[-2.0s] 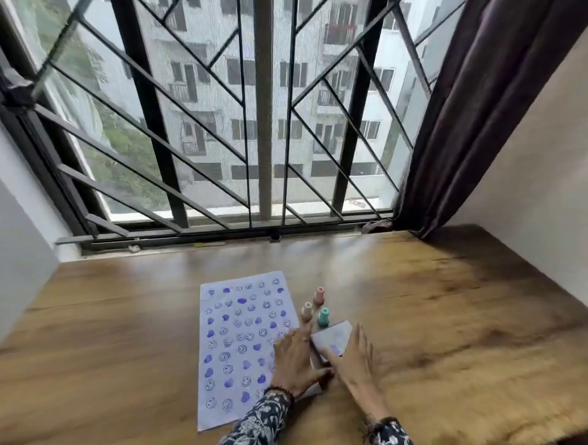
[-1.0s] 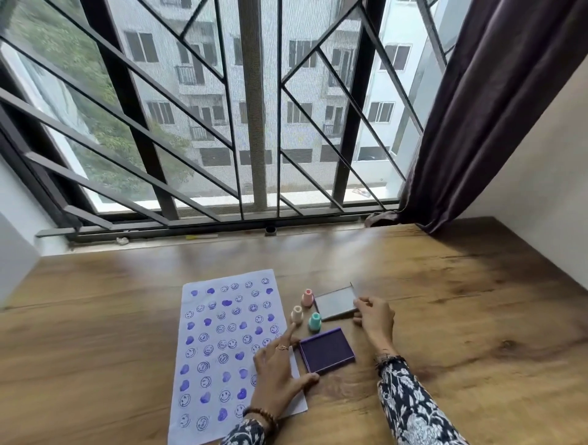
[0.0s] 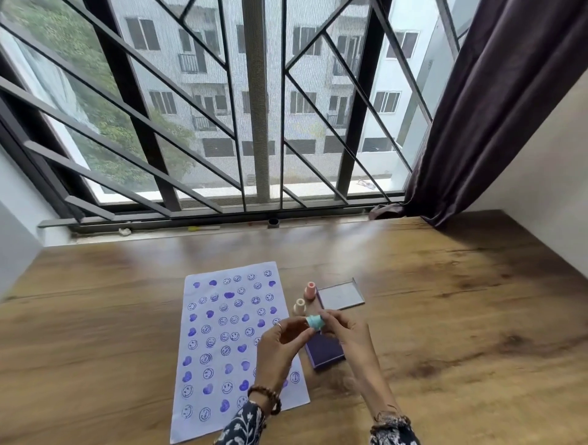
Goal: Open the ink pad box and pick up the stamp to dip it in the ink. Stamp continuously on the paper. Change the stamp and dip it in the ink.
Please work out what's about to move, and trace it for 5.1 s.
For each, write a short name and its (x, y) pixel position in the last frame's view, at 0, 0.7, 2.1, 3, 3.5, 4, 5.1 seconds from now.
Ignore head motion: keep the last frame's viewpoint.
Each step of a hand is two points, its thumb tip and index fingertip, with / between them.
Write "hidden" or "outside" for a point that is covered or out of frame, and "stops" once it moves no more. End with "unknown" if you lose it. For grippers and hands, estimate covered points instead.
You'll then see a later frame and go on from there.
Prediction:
teal stamp: (315, 322) (329, 344) (317, 346) (267, 407) (262, 405) (264, 406) (333, 336)
left hand: (313, 334)/(309, 322) (307, 334)/(299, 314) (318, 370)/(307, 327) (234, 389)/(237, 350) (234, 389)/(237, 350) (235, 391)/(238, 350) (300, 329)/(300, 319)
right hand: (321, 314)/(315, 315) (326, 346)/(327, 338) (319, 338)/(313, 331) (252, 426)/(256, 408) (260, 399)/(259, 386) (262, 396)/(261, 389) (331, 338)/(329, 336)

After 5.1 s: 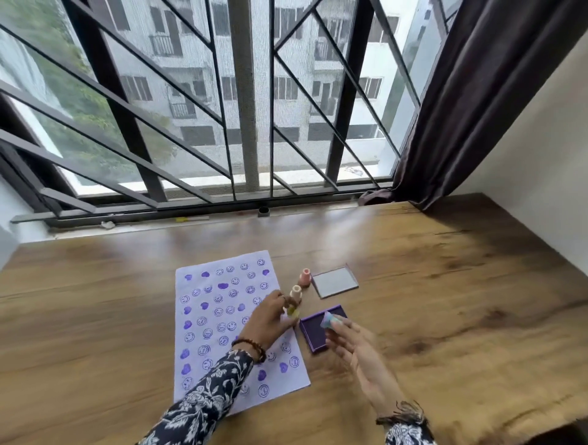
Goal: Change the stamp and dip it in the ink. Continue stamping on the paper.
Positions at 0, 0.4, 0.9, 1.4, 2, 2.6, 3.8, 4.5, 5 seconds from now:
teal stamp: (331, 320) (289, 316) (291, 315) (316, 292) (314, 296) stops
cream stamp: (295, 294) (295, 294) (295, 294) (296, 291) (299, 301) (324, 313) (319, 325) (325, 327) (282, 391)
yellow stamp cap: (290, 311) (275, 319) hidden hidden hidden hidden hidden hidden hidden
left hand: (298, 315)/(297, 306) (273, 317)/(277, 314) (287, 325)/(286, 315) (300, 298)/(294, 284) (299, 309)/(299, 293) (297, 317)/(296, 304) (316, 349)/(306, 313) (287, 345)/(284, 319) (264, 371)/(262, 339)
right hand: (330, 322)/(327, 320) (289, 324)/(285, 308) (293, 308)/(290, 312) (316, 289)/(313, 283) (293, 301)/(290, 294) (332, 309)/(320, 314) (326, 318)/(322, 322) (318, 326)/(320, 325) (276, 386)/(278, 382)

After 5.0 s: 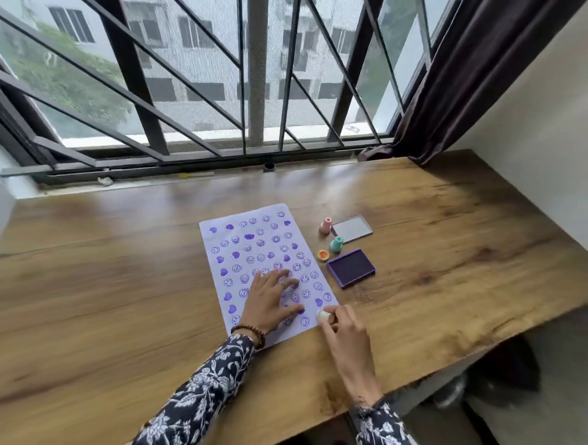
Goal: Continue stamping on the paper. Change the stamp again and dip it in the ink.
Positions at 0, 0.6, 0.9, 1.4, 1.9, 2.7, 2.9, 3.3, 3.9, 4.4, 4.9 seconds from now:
cream stamp: (325, 317) (316, 317) (314, 316) (357, 296) (364, 263) (353, 241) (348, 242) (319, 241) stops
pink stamp: (326, 226) (326, 226) (326, 226) (326, 226) (326, 226) (326, 226) (326, 226) (327, 226) (339, 237) (353, 253) (342, 272)
orange stamp cap: (323, 255) (323, 255) (323, 255) (323, 255) (324, 252) (338, 244) hidden hidden hidden hidden hidden
amber stamp cap: hidden hidden hidden hidden hidden hidden hidden hidden hidden (337, 252) (334, 277)
left hand: (302, 305)/(296, 280) (303, 303)/(296, 279) (303, 304)/(296, 278) (305, 289)/(298, 274) (323, 253)/(322, 250) (335, 243)/(343, 244) (339, 248)/(341, 244) (318, 247)/(308, 239) (334, 236)/(335, 228) (339, 255)/(337, 250) (337, 282)/(337, 276)
right hand: (320, 314)/(321, 311) (319, 310)/(318, 310) (320, 311)/(320, 309) (354, 297)/(352, 293) (363, 268)/(361, 262) (349, 244)/(349, 236) (346, 243)/(341, 238) (336, 217)/(331, 213) (343, 232)/(344, 227) (359, 248)/(353, 249) (343, 263)/(342, 266)

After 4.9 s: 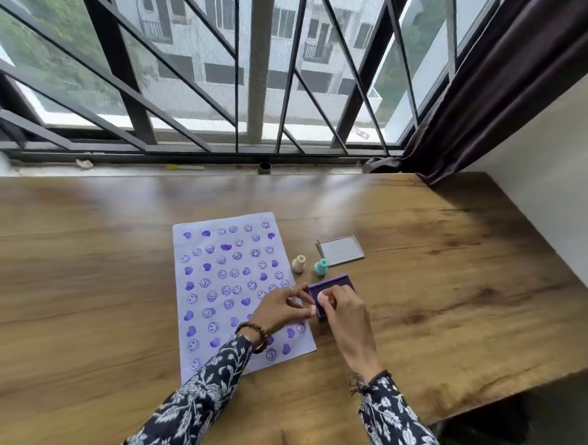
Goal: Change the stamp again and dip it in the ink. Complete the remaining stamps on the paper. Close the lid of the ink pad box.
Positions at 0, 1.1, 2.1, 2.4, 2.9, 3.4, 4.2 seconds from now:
pink stamp: (323, 299) (323, 298) (304, 341) (303, 344) (320, 339) (317, 318) (311, 231)
amber stamp cap: (311, 307) (289, 311) (280, 317) (281, 316) (282, 311) (305, 316) hidden
left hand: (314, 313)/(315, 307) (290, 314)/(289, 307) (283, 324)/(287, 312) (285, 322)/(287, 310) (282, 317)/(285, 305) (305, 315)/(311, 311) (314, 238)/(313, 230)
right hand: (324, 293)/(322, 295) (320, 299)/(320, 297) (304, 339)/(302, 341) (299, 338)/(300, 340) (310, 340)/(313, 337) (314, 324)/(319, 313) (351, 245)/(346, 242)

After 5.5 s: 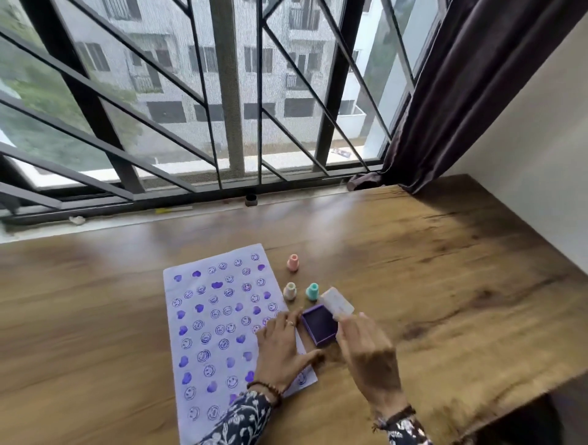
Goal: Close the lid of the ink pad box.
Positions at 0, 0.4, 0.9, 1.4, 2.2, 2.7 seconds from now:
white ink pad lid: (337, 304) (331, 325) (332, 330) (327, 326) (327, 327) (321, 319)
left hand: (324, 346)/(300, 303) (314, 342)/(302, 311) (314, 342)/(303, 310) (315, 341)/(302, 311) (312, 342)/(302, 310) (319, 346)/(304, 313)
right hand: (348, 325)/(340, 320) (314, 344)/(323, 325) (315, 343)/(329, 320) (315, 338)/(327, 317) (315, 339)/(325, 317) (309, 328)/(326, 306)

